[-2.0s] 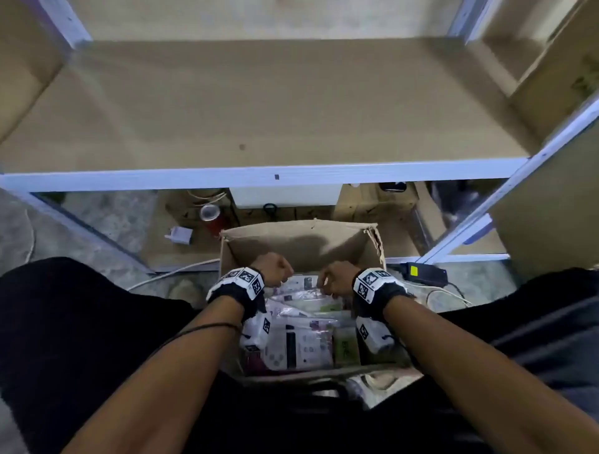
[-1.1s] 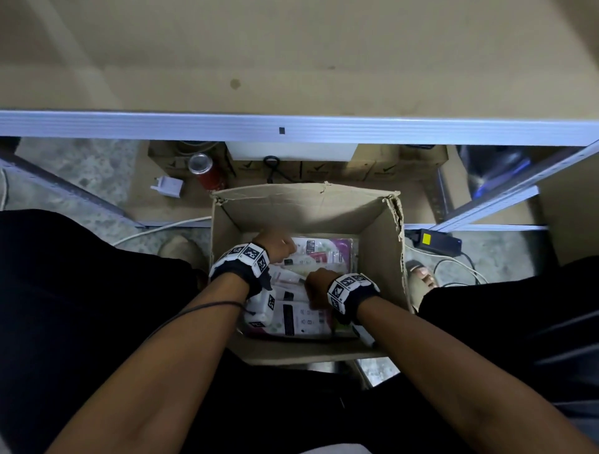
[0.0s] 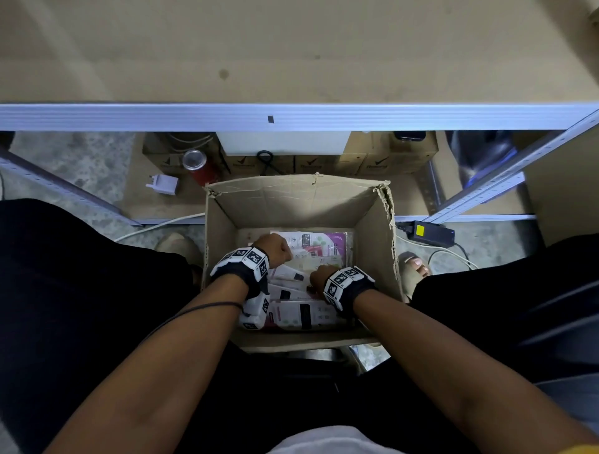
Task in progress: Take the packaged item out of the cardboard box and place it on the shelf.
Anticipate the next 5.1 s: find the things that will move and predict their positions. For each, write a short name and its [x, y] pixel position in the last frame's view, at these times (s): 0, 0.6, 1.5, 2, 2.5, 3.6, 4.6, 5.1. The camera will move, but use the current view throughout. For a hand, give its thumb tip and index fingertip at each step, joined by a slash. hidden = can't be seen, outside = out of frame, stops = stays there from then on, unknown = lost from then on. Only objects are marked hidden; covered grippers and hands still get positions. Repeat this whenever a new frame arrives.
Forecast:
pink and white packet bundle: [288, 277] [294, 280] [297, 282] [294, 290] [291, 279] [274, 192] outside outside
pink, white and green packet bundle: [303, 315] [306, 316] [308, 315] [308, 314] [307, 305] [318, 233] [342, 8] outside
left hand: [289, 254]/[289, 259] [274, 287]/[278, 280] [279, 274]/[282, 265] [282, 271]/[284, 271] [287, 264]/[290, 264] [292, 157]/[267, 163] outside/[149, 23] outside/[136, 4]
right hand: [317, 296]/[320, 289] [340, 304]/[323, 280] [340, 304]/[325, 281] [334, 297]/[327, 284] [337, 283]/[328, 268] [377, 192]/[365, 189] [384, 52]/[390, 49] [306, 11]/[306, 10]

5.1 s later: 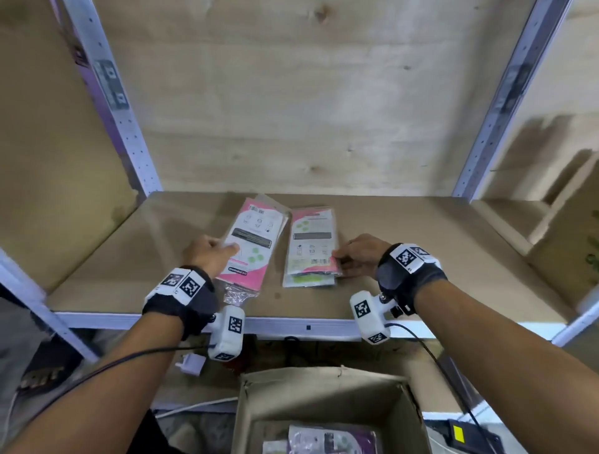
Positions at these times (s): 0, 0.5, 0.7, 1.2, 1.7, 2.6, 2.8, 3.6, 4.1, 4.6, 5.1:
pink and white packet bundle: [253, 243] [198, 224] [193, 228] [177, 222] [175, 229] stops
pink, white and green packet bundle: [313, 245] [244, 224] [239, 225] [217, 218] [219, 228] stops
left hand: [238, 246]/[229, 252] [185, 228]/[173, 238] [180, 232]/[165, 235] [164, 226]/[153, 229] [187, 225]/[186, 228] [326, 442]/[322, 449] [316, 451]/outside outside outside outside outside
right hand: [333, 257]/[333, 258] [268, 234]/[269, 238] [261, 234]/[263, 235] [239, 233]/[237, 229] [266, 243]/[262, 243] [369, 442]/[361, 446] outside outside outside outside outside

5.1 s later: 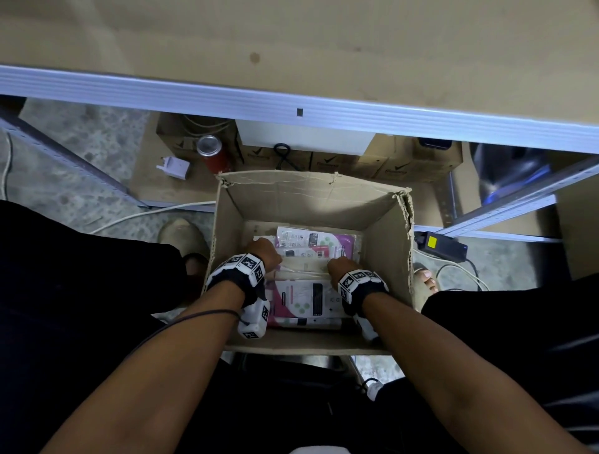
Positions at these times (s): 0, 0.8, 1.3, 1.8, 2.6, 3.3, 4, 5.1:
pink and white packet bundle: [304, 322] [303, 308] [307, 309] [308, 313] [304, 313] [305, 307] [312, 280] [315, 41]
pink and white packet bundle: [307, 298] [314, 262] [321, 243] [319, 245] [315, 248] [316, 246] [336, 242] [432, 146]
left hand: [278, 255]/[273, 264] [271, 270]/[264, 265] [290, 299]/[290, 285] [280, 303]/[286, 277] [274, 293]/[276, 282] [288, 291]/[292, 284] [289, 248]/[295, 249] [200, 28]/[210, 21]
right hand: [340, 280]/[335, 271] [346, 249]/[343, 242] [355, 239]/[351, 233] [352, 244]/[347, 238] [349, 247]/[343, 240] [353, 238]/[345, 231] [368, 213]/[361, 205] [467, 97]/[473, 89]

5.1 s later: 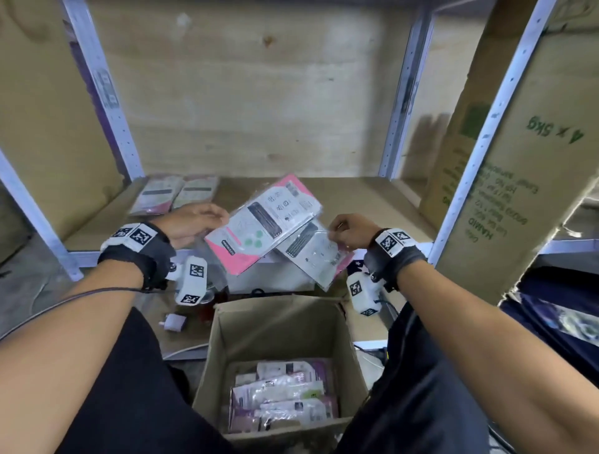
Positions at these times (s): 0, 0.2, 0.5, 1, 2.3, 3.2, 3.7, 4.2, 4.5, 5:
pink and white packet bundle: [264, 223] [251, 205] [231, 199] [194, 182] [159, 186] [165, 198] stops
pink and white packet bundle: [314, 250] [302, 229] [288, 211] [241, 185] [190, 186] [199, 199] stops
left hand: [224, 224]/[228, 221] [218, 215]/[221, 211] [204, 206]/[206, 204] [170, 188]/[170, 190] [142, 188]/[137, 195] [234, 268]/[240, 281] [272, 352]/[269, 357] [264, 373]/[258, 377] [261, 374]/[255, 384] [261, 370]/[261, 377]
right hand: [329, 236]/[330, 233] [323, 232]/[326, 232] [308, 222]/[309, 223] [264, 195]/[261, 198] [205, 190]/[214, 191] [295, 284]/[295, 286] [300, 356]/[298, 361] [293, 386]/[295, 388] [294, 410]/[290, 402] [296, 413]/[290, 409]

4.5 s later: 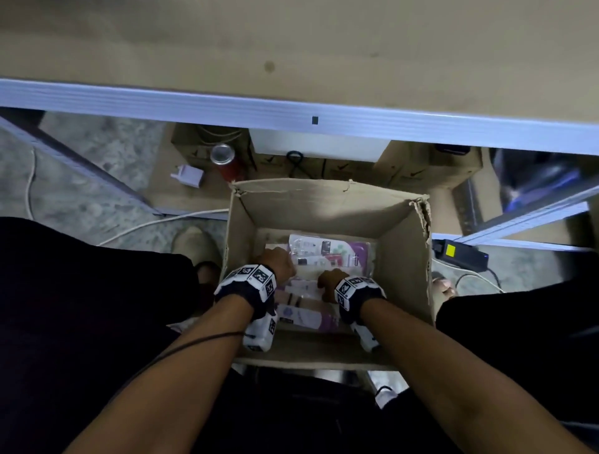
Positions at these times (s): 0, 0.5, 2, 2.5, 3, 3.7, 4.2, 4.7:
cream packet bundle with green label: [318, 274] [318, 274] [318, 274] [319, 278] [316, 275] [304, 270] [311, 237] [299, 183]
purple and beige packet bundle: [305, 310] [305, 310] [305, 310] [324, 306] [325, 305] [324, 304] [337, 286] [362, 259]
left hand: [294, 267]/[287, 272] [294, 263]/[294, 268] [305, 271]/[311, 260] [292, 269]/[294, 270] [283, 261]/[288, 260] [291, 250]/[294, 248] [291, 207]/[296, 206] [282, 146]/[288, 137]
right hand: [327, 297]/[323, 285] [330, 300]/[322, 293] [352, 301]/[347, 286] [353, 294]/[351, 288] [352, 291]/[351, 286] [347, 272]/[347, 268] [382, 235]/[370, 222] [440, 188]/[413, 179]

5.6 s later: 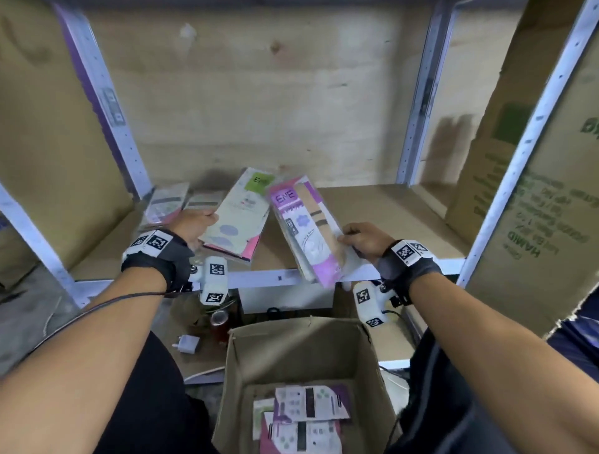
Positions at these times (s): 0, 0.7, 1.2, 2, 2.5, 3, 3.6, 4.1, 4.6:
cream packet bundle with green label: [241, 212] [198, 200] [161, 202] [161, 201] [161, 201] [161, 201] hidden hidden hidden
purple and beige packet bundle: [309, 229] [255, 200] [210, 195] [201, 199] [201, 199] [201, 199] hidden hidden hidden
left hand: [217, 219]/[218, 213] [175, 209]/[179, 209] [139, 209]/[137, 212] [146, 200]/[148, 206] [227, 252]/[227, 262] [294, 354]/[291, 362] [284, 385]/[278, 392] [276, 396]/[272, 405] [278, 395]/[275, 395]
right hand: [339, 241]/[342, 243] [276, 210]/[274, 214] [226, 204]/[229, 209] [226, 209]/[225, 210] [290, 268]/[292, 272] [325, 345]/[324, 351] [311, 372]/[309, 377] [314, 392]/[315, 383] [324, 414]/[317, 385]

